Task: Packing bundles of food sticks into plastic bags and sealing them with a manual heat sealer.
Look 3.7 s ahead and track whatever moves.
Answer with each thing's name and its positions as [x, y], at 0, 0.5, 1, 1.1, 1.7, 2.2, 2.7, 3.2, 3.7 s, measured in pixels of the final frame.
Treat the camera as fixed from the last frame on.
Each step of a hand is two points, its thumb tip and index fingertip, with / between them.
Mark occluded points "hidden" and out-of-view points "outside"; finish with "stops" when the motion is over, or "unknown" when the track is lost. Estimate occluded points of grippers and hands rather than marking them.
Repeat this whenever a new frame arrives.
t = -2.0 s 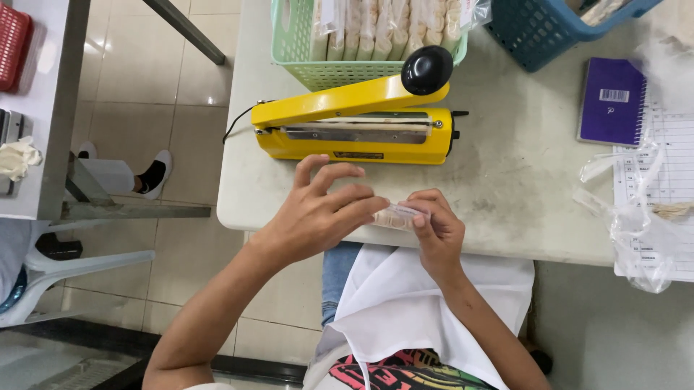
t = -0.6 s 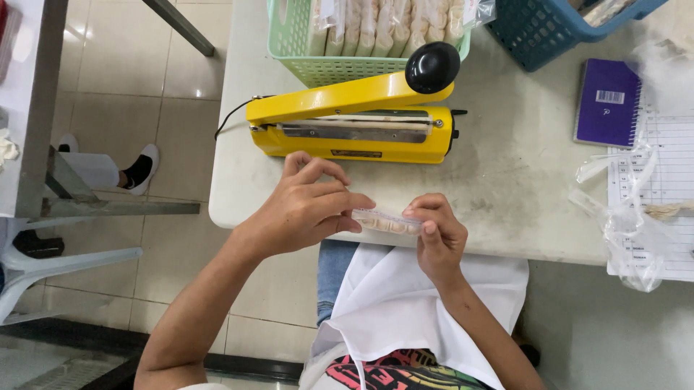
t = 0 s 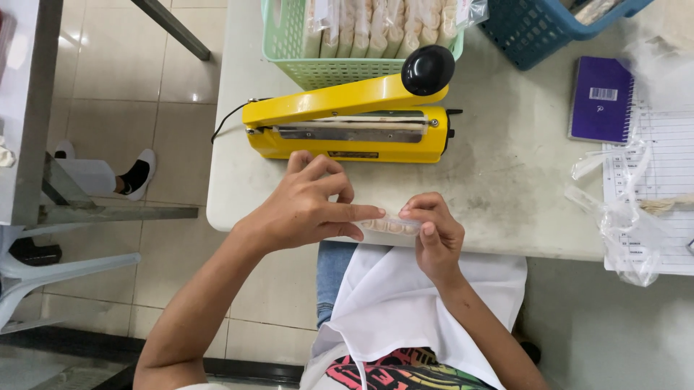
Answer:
labeled plastic bag of food sticks: [387, 225] [391, 225] [381, 222] [375, 221] [369, 200] [360, 194] [358, 192] [353, 188] [350, 188]
left hand: [362, 235]/[376, 213] [368, 228]/[385, 221] [358, 236]/[372, 207] [356, 238]/[369, 199] [363, 182]/[363, 180] [355, 163]/[358, 164] [348, 162]/[351, 164] [338, 166]/[348, 162] [344, 158]/[345, 160]
right hand: [430, 226]/[400, 214] [426, 223]/[401, 211] [432, 217]/[405, 211] [432, 217]/[405, 211] [409, 130]/[413, 138] [362, 176]/[355, 174] [346, 133]/[344, 125] [410, 12]/[403, 23] [418, 91]/[425, 109]

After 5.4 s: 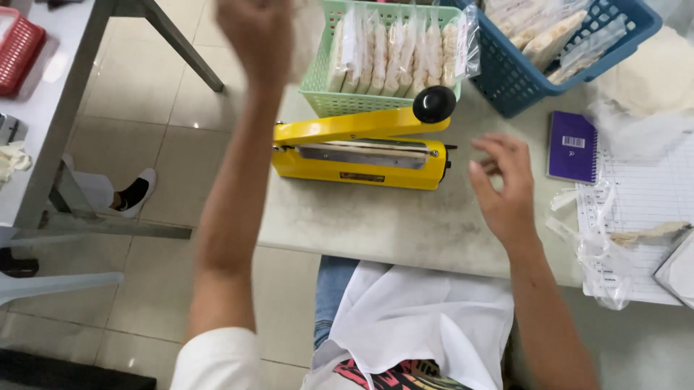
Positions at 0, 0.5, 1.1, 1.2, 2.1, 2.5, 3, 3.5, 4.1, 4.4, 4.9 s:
labeled plastic bag of food sticks: hidden [334, 24] [462, 2] stops
mint green basket of sealed packs: [382, 60] [382, 60] [382, 60] [382, 60] [500, 78] [506, 68] [502, 67] [495, 71] [454, 42] [444, 33] [432, 15]
dark blue basket of packs: [558, 46] [558, 46] outside outside outside stops
pink plastic basket: outside outside outside outside outside outside [286, 41] [284, 64] [275, 88] [268, 75] [260, 75]
right hand: [473, 164]/[473, 142] [547, 143]/[545, 136] [523, 51]/[546, 52] [524, 44]/[548, 49] [484, 110]/[502, 97] [494, 124]/[506, 106] [558, 118]/[598, 105] [528, 119]/[541, 99] [495, 75]/[506, 58] [492, 65]/[505, 45] [480, 27]/[476, 19]

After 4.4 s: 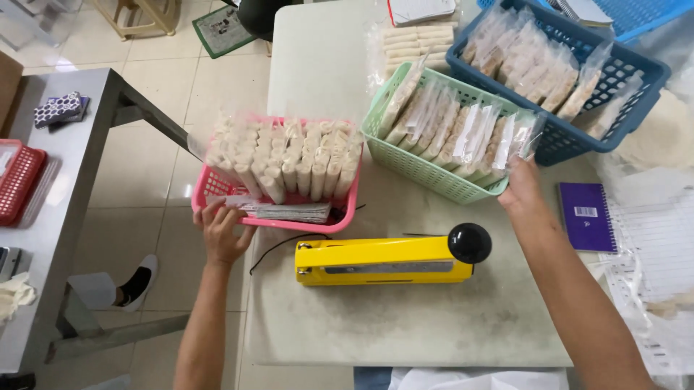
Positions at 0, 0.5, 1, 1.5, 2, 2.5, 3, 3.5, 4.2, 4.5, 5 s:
mint green basket of sealed packs: [450, 133] [438, 125] [388, 132] [386, 127] [379, 126] [350, 107] [335, 93] [323, 63] [346, 73] stops
pink plastic basket: [278, 177] [270, 178] [266, 173] [268, 172] [266, 176] [271, 178] [272, 176] [271, 179] [282, 170] [317, 161] [385, 176]
small white spiral notebook with ribbons: [293, 212] [293, 212] [293, 212] [293, 212] [293, 212] [293, 212] [293, 212] [293, 212] [293, 212] [293, 212] [404, 215]
left hand: [255, 220]/[243, 216] [248, 223]/[232, 215] [242, 215]/[221, 210] [246, 212]/[220, 207] [241, 215]/[216, 209] [243, 213]/[219, 207] [245, 215]/[220, 208] [252, 218]/[226, 212] [272, 210]/[245, 212] [300, 210]/[282, 207] [395, 230]/[384, 214]
right hand: [499, 154]/[508, 135] [487, 131]/[479, 120] [432, 170]/[451, 146] [386, 176]/[402, 171] [407, 173]/[421, 159] [372, 136]/[386, 123] [350, 116]/[358, 101] [333, 98]/[348, 97] [372, 92]/[372, 77] [389, 154]/[387, 151] [460, 167]/[455, 162]

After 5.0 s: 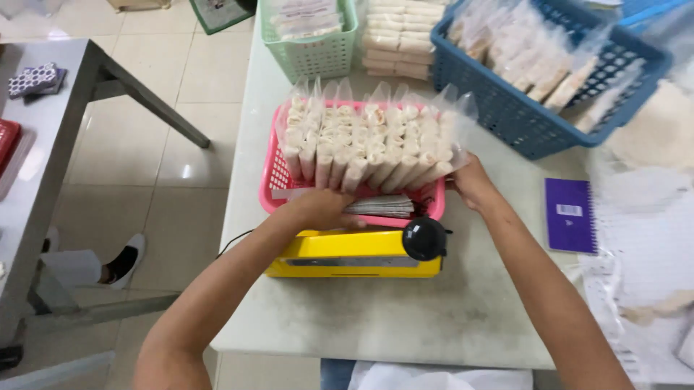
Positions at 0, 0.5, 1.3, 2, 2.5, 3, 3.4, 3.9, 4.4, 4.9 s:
small white spiral notebook with ribbons: [377, 206] [386, 155] [507, 329] [636, 308] stops
white paper label strips: [288, 194] [288, 194] [288, 194] [288, 194] [329, 202] [335, 203] [337, 209] [306, 183] [235, 286] [252, 304]
left hand: [361, 222]/[354, 204] [360, 178]/[359, 179] [540, 366]/[546, 367] [276, 194]/[285, 190] [310, 201]/[316, 188] [323, 200]/[326, 195] [330, 222]/[336, 206] [300, 204]/[301, 196] [239, 293]/[234, 285] [244, 275]/[225, 256]
right hand: [437, 157]/[433, 152] [565, 260]/[556, 254] [562, 363]/[555, 339] [543, 312]/[578, 299] [488, 303]/[512, 288] [501, 303]/[506, 292] [485, 303]/[502, 288] [482, 299]/[501, 285] [477, 301]/[494, 286] [477, 303]/[493, 286]

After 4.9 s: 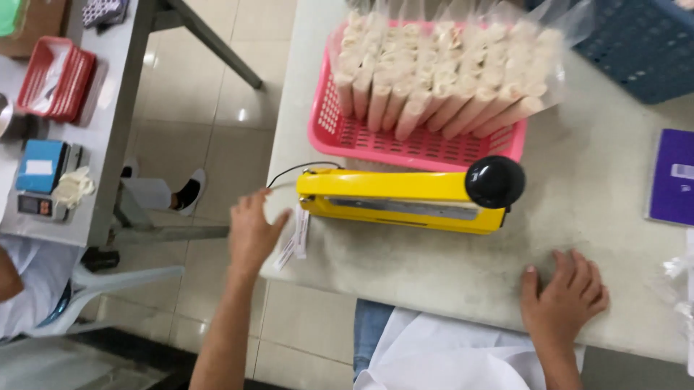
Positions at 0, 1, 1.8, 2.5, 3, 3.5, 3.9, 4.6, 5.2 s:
pink plastic basket: [421, 100] [417, 107] [421, 104] [417, 101] [406, 104] stops
stack of unsealed bags of food sticks: [385, 78] [385, 78] [391, 73] [377, 68] outside [648, 327] [575, 299] [595, 295] [578, 302]
left hand: [288, 212]/[271, 192] [424, 131]/[421, 125] [463, 36]/[408, 29] [375, 26]/[361, 49] outside [628, 273]/[620, 272] [517, 250]/[526, 237] [522, 277]/[571, 258] outside/[569, 370]
right hand: [534, 270]/[559, 256] [494, 151]/[510, 101] [494, 149]/[517, 89] [497, 145]/[522, 87] [547, 120]/[573, 101] outside/[628, 291] outside/[663, 293] [590, 253]/[569, 268] [627, 253]/[584, 255]

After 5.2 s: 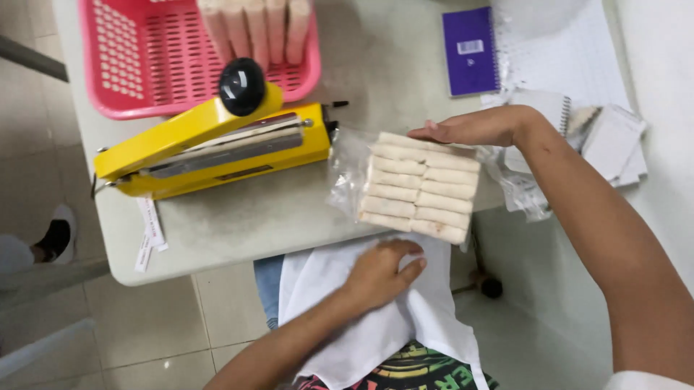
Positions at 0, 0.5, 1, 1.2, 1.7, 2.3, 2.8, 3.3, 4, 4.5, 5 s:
stack of unsealed bags of food sticks: [415, 187] [427, 184] [425, 189] [427, 188] [430, 196] [429, 191] [432, 185] [425, 166] [418, 167] [410, 168] [417, 186]
left hand: [427, 259]/[422, 246] [469, 239]/[448, 265] [390, 191]/[365, 171] [391, 171]/[373, 170] [391, 178]/[375, 183] [386, 157]/[379, 169] [400, 162]/[397, 141] [459, 176]/[451, 130] [455, 175]/[445, 135] [453, 175]/[443, 129] [328, 189]/[323, 167]
right hand: [418, 126]/[408, 144] [422, 161]/[402, 157] [481, 171]/[486, 166] [469, 167]/[475, 166] [471, 189]/[486, 191] [479, 171]/[500, 175] [479, 184]/[503, 144] [442, 184]/[453, 143] [449, 178]/[446, 143] [429, 179]/[443, 140] [425, 162]/[436, 143]

